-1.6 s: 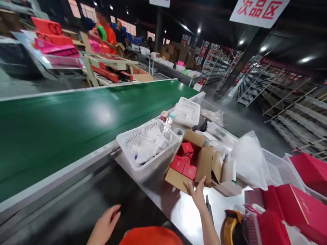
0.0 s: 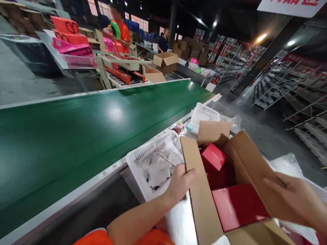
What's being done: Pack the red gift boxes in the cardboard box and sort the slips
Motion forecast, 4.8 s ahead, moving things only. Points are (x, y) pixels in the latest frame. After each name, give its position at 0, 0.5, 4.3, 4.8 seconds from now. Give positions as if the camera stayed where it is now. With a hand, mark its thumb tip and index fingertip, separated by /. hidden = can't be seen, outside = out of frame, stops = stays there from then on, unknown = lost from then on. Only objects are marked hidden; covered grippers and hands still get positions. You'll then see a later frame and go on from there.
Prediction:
open cardboard box with red gift boxes: (230, 187) (176, 148) (175, 152) (175, 152)
left hand: (201, 169)/(200, 171) (163, 150)/(163, 154) unknown

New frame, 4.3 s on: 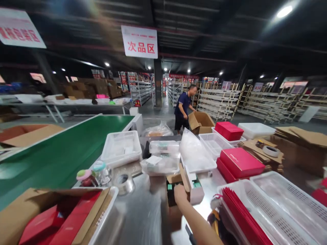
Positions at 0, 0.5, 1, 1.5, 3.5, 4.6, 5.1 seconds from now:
white printed paper slips: hidden (137, 230) (136, 238) outside outside (127, 242) outside

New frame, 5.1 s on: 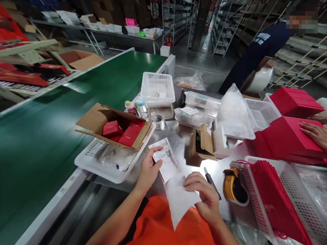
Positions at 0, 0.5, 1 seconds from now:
white printed paper slips: (173, 178) (176, 178) (164, 171)
left hand: (165, 160)/(162, 149) (172, 165)/(175, 163) (164, 161)/(162, 160)
right hand: (190, 192)/(185, 192) (184, 164)/(186, 172) (224, 144)/(229, 143)

